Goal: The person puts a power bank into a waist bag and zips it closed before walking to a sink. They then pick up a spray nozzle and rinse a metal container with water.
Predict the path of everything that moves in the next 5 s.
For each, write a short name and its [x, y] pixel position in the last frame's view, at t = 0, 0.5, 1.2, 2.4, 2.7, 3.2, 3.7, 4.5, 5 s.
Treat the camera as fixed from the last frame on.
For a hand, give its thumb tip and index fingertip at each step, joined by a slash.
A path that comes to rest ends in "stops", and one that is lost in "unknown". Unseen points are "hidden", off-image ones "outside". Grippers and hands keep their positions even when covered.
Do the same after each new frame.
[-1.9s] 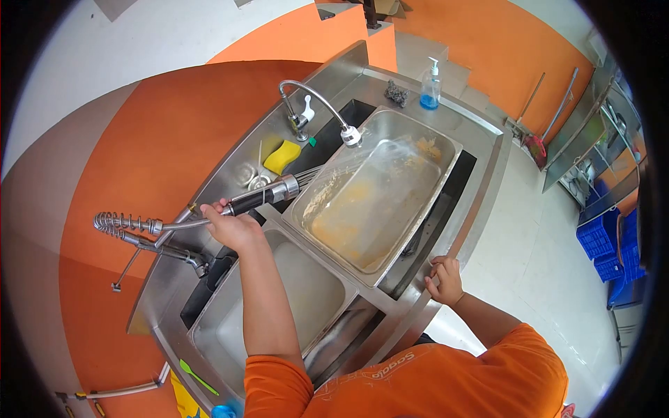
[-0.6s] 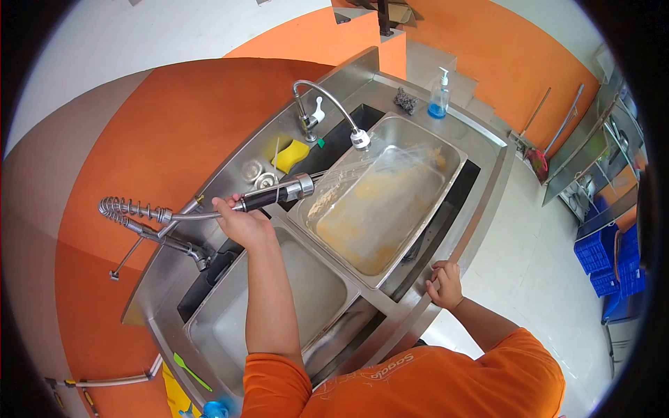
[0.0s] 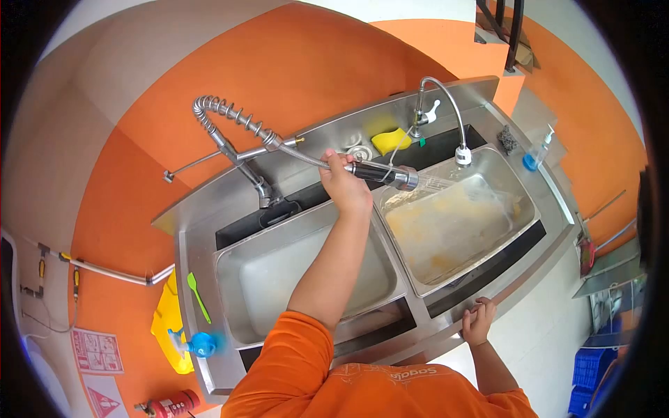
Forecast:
black and chrome spray nozzle: [380, 173] [367, 186] [367, 173] [358, 185] [369, 176] [375, 139] [370, 135] [368, 181] [379, 176]
left hand: [325, 151]/[334, 158] [322, 159]/[329, 164] [325, 146]/[329, 148] [329, 156]/[335, 163] [345, 148]/[349, 149] [363, 118]/[358, 113] [358, 112]/[355, 107] [347, 149]/[348, 150] [341, 151]/[339, 154]
right hand: [467, 312]/[473, 310] [466, 313]/[473, 311] [468, 313]/[475, 313] [352, 195]/[361, 167] [359, 176]/[369, 162] [357, 152]/[369, 135] [350, 149]/[362, 129] [366, 196]/[378, 167] [445, 316]/[450, 300]

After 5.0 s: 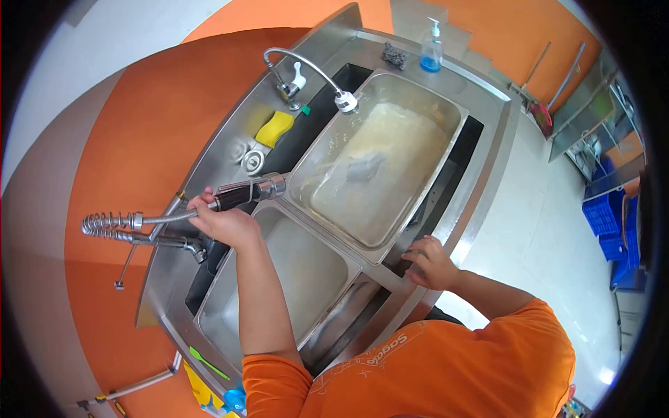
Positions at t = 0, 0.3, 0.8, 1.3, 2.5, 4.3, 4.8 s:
black and chrome spray nozzle: [247, 194] [242, 177] [238, 165] [242, 163] [256, 178] [250, 191] [250, 215]
left hand: [196, 199]/[198, 201] [187, 190]/[192, 191] [180, 184]/[186, 182] [182, 183]/[188, 180] [194, 193]/[199, 189] [192, 195]/[198, 197] [196, 208]/[198, 208]
right hand: [410, 274]/[404, 258] [416, 277]/[416, 261] stops

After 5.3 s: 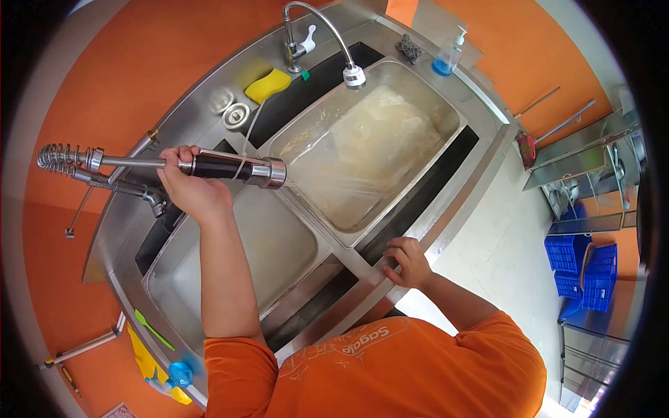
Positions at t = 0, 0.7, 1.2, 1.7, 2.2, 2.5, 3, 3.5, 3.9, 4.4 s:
black and chrome spray nozzle: [233, 168] [230, 177] [235, 147] [236, 145] [224, 177] [232, 165] [240, 151] [239, 131] [225, 159] [226, 172]
left hand: [167, 151]/[173, 156] [164, 161]/[169, 160] [172, 140]/[175, 137] [171, 137]/[174, 135] [162, 161]/[167, 154] [168, 151]/[171, 149] [173, 144]/[177, 141] [173, 126]/[176, 124] [167, 138]/[171, 139] [166, 140]/[170, 141]

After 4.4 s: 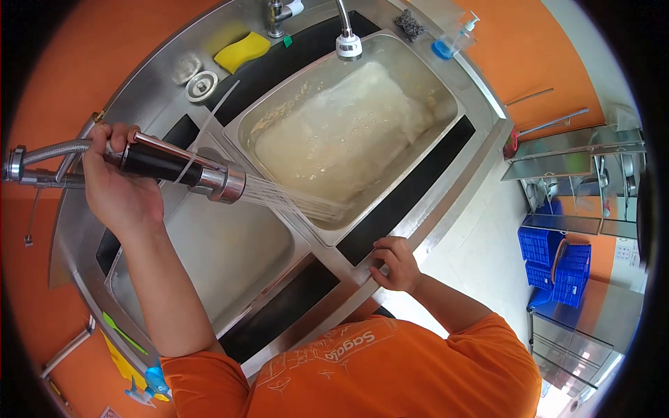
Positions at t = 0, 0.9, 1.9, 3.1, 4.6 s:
black and chrome spray nozzle: [180, 169] [174, 131] [164, 118] [163, 100] [176, 116]
left hand: [100, 132]/[104, 131] [98, 107]/[103, 110] [78, 100]/[94, 93] [120, 71]/[103, 88] [130, 94]/[94, 116]

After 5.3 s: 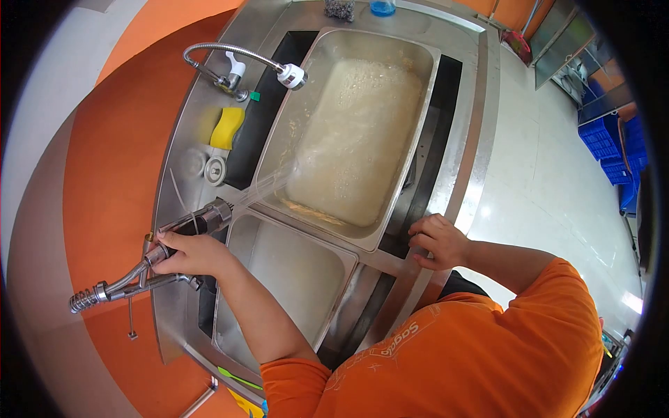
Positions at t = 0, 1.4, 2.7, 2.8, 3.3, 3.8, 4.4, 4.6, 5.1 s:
black and chrome spray nozzle: [192, 228] [178, 207] [182, 207] [180, 209] [190, 224] [190, 240] [184, 251] [185, 249] [187, 265]
left hand: [160, 233]/[151, 244] [142, 216]/[140, 230] [165, 212]/[143, 226] [166, 213]/[144, 226] [178, 227]/[154, 234] [177, 241]/[152, 248] [167, 254]/[154, 244] [176, 262]/[157, 246] [184, 269]/[162, 258]

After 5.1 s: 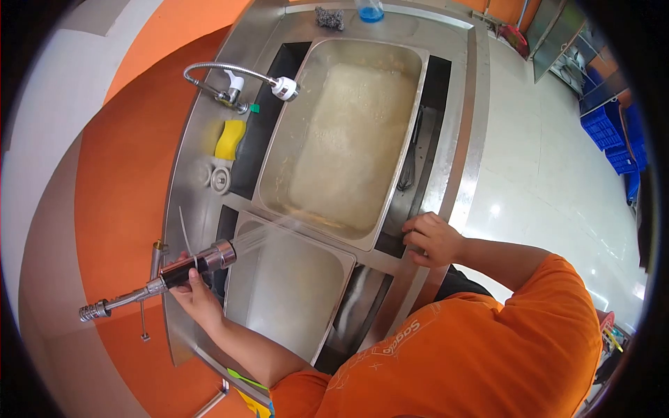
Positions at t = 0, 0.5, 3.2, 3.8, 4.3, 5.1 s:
black and chrome spray nozzle: [193, 266] [182, 242] [147, 207] [153, 207] [157, 203] [194, 227]
left hand: [191, 270]/[171, 261] [177, 244]/[163, 239] [140, 195]/[131, 195] [148, 195]/[136, 195] [152, 194]/[139, 201] [189, 224]/[172, 227]

